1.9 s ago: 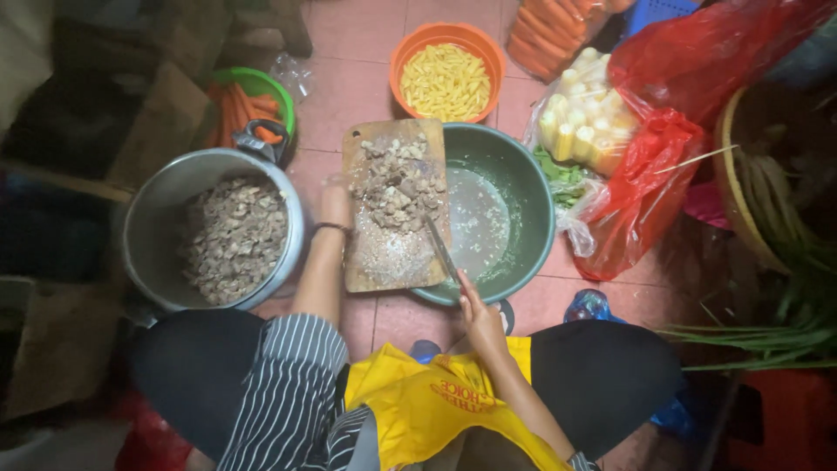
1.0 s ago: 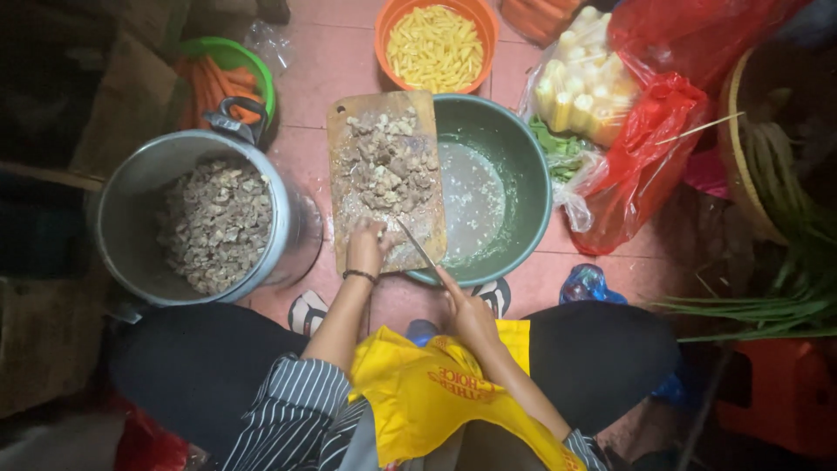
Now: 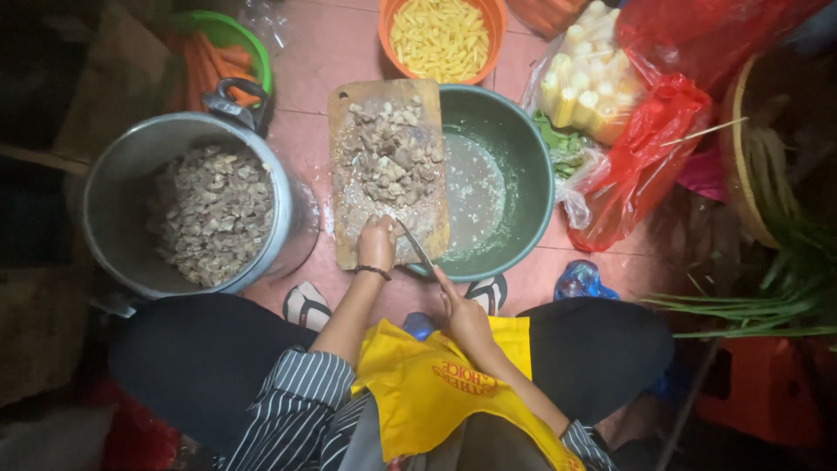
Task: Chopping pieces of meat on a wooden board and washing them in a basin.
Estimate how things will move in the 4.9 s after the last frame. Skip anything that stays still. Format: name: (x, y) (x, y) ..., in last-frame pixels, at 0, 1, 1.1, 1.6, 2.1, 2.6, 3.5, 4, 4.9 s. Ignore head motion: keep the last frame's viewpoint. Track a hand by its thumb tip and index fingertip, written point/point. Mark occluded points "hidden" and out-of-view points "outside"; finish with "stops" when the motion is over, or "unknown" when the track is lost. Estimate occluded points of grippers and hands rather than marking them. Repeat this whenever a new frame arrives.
red-handled kitchen knife: (417, 249) (411, 247) (409, 245) (415, 248) (402, 235) (447, 234) (458, 229) (450, 230) (416, 249)
left hand: (393, 233)/(392, 224) (390, 229)/(385, 222) (391, 226)/(386, 218) (389, 228)/(390, 217) (387, 223)/(385, 218) (410, 229)/(406, 208) (414, 215)/(415, 210) (299, 159)/(294, 144) (393, 233)/(388, 223)
right hand: (443, 301)/(440, 270) (441, 301)/(433, 269) (436, 297)/(429, 266) (437, 295)/(434, 265) (425, 280)/(421, 249) (462, 291)/(463, 260) (471, 283)/(478, 254) (468, 284)/(473, 254) (446, 301)/(438, 270)

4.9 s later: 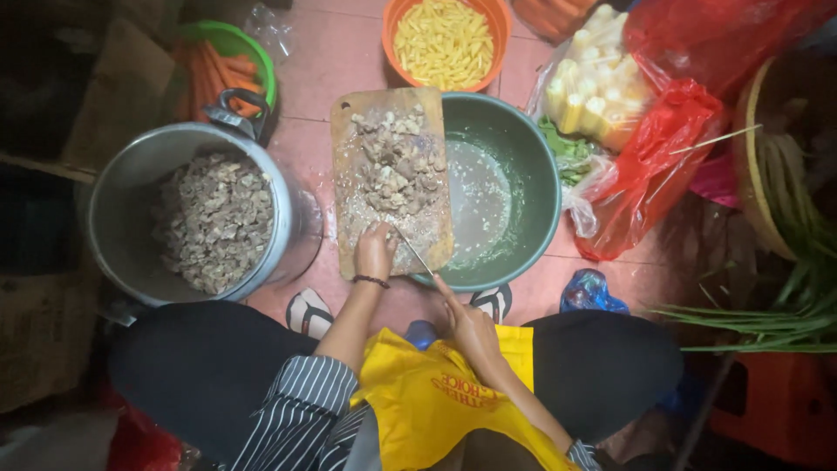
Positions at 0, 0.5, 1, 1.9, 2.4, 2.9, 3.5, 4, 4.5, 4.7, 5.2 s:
red-handled kitchen knife: (417, 256) (412, 242) (406, 249) (463, 244) (449, 247) (443, 242) (421, 253) (407, 240) (419, 242) (417, 250) (413, 239)
left hand: (395, 240)/(390, 230) (396, 239)/(392, 227) (392, 238)/(387, 232) (397, 229)/(402, 216) (317, 146)/(318, 137) (369, 130)/(366, 124) (392, 234)/(389, 227) (393, 229)/(386, 226) (395, 237)/(390, 229) (393, 235)/(389, 226) (395, 240)/(398, 223)
right hand: (446, 309)/(439, 278) (435, 286)/(431, 257) (437, 298)/(426, 266) (479, 297)/(483, 268) (471, 298)/(473, 270) (465, 293)/(465, 265) (448, 308)/(443, 272) (432, 282)/(423, 252) (441, 291)/(439, 259) (443, 304)/(439, 271) (432, 281)/(429, 250)

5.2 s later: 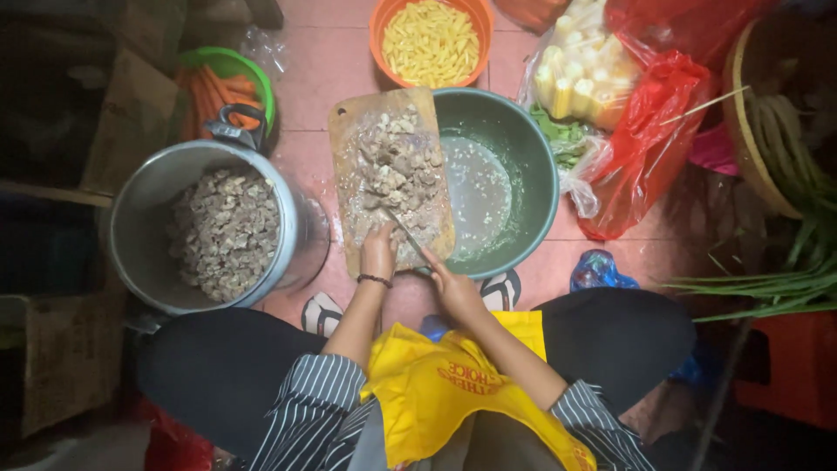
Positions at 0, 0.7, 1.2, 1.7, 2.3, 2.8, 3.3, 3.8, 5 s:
red-handled kitchen knife: (408, 237) (417, 248) (419, 245) (444, 229) (431, 243) (412, 250) (396, 229) (397, 229) (424, 245)
left hand: (392, 240)/(393, 224) (397, 234)/(391, 227) (395, 232)/(392, 220) (409, 225)/(412, 214) (331, 206)/(332, 204) (392, 230)/(387, 228) (393, 231)/(388, 226) (401, 236)/(396, 233) (407, 241)/(401, 224)
right hand: (430, 277)/(425, 247) (447, 302)/(440, 270) (445, 290)/(439, 262) (466, 283)/(468, 254) (456, 289)/(454, 261) (446, 300)/(435, 269) (430, 276)/(420, 249) (428, 269)/(422, 243) (453, 291)/(460, 279)

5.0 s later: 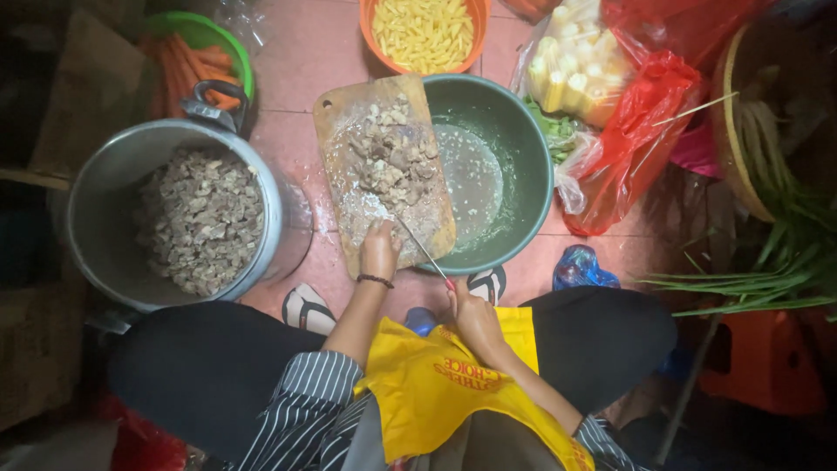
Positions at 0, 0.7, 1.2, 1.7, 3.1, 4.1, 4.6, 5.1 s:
red-handled kitchen knife: (420, 247) (404, 232) (414, 249) (426, 256) (443, 234) (401, 247) (402, 241) (420, 234)
left hand: (400, 241)/(394, 223) (399, 240)/(396, 230) (397, 238)/(394, 231) (398, 236)/(392, 219) (382, 227)/(371, 215) (379, 232)/(375, 225) (386, 239)/(380, 217) (381, 234)/(381, 225)
right hand: (450, 294)/(457, 282) (428, 268)/(435, 261) (436, 288)/(444, 280) (449, 298)/(455, 297) (466, 285)/(469, 276) (444, 307)/(427, 267) (441, 295)/(426, 259) (458, 284)/(441, 251)

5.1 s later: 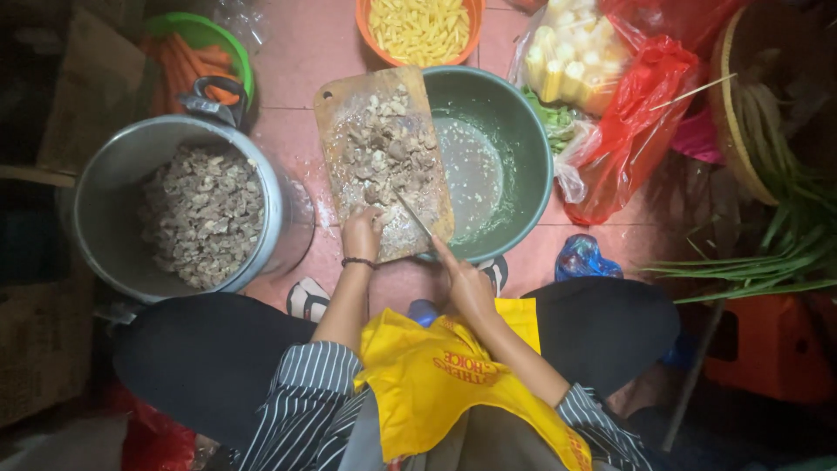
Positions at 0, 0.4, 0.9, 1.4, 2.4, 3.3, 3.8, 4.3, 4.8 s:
red-handled kitchen knife: (417, 220) (410, 238) (408, 234) (403, 225) (413, 243) (423, 235) (415, 244) (402, 233) (439, 223)
left hand: (379, 221)/(379, 212) (381, 222)/(378, 214) (379, 220)/(376, 212) (384, 220)/(380, 215) (378, 218)/(375, 214) (383, 220)/(393, 201) (386, 219)/(383, 214) (384, 217)/(380, 214) (402, 215)/(392, 196)
right hand: (456, 270)/(439, 237) (448, 298)/(437, 259) (451, 288)/(437, 252) (444, 272)/(421, 237) (449, 290)/(432, 257) (447, 279)/(455, 275) (440, 286)/(447, 280) (426, 272)/(433, 264) (464, 265)/(463, 260)

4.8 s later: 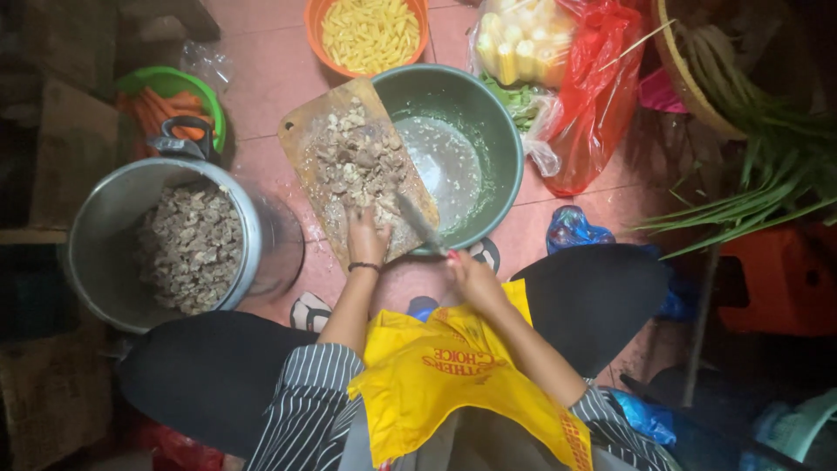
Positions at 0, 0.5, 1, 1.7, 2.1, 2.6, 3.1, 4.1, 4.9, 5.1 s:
red-handled kitchen knife: (421, 225) (464, 195) (447, 206) (441, 209) (415, 231) (402, 231) (411, 245) (399, 244) (400, 247) (386, 232)
left hand: (386, 224)/(372, 207) (388, 219)/(388, 208) (340, 124)/(335, 116) (323, 184)/(327, 172) (336, 194)/(325, 181) (364, 239)/(365, 216) (379, 237)/(373, 228) (372, 229)/(371, 227) stops
right hand: (453, 261)/(452, 256) (488, 240)/(489, 236) (473, 245)/(481, 245) (468, 245)/(477, 245) (451, 263)/(452, 253) (435, 265)/(423, 241) (443, 281)/(450, 276) (428, 276)/(433, 265) (432, 279)/(437, 269) (416, 266)/(426, 259)

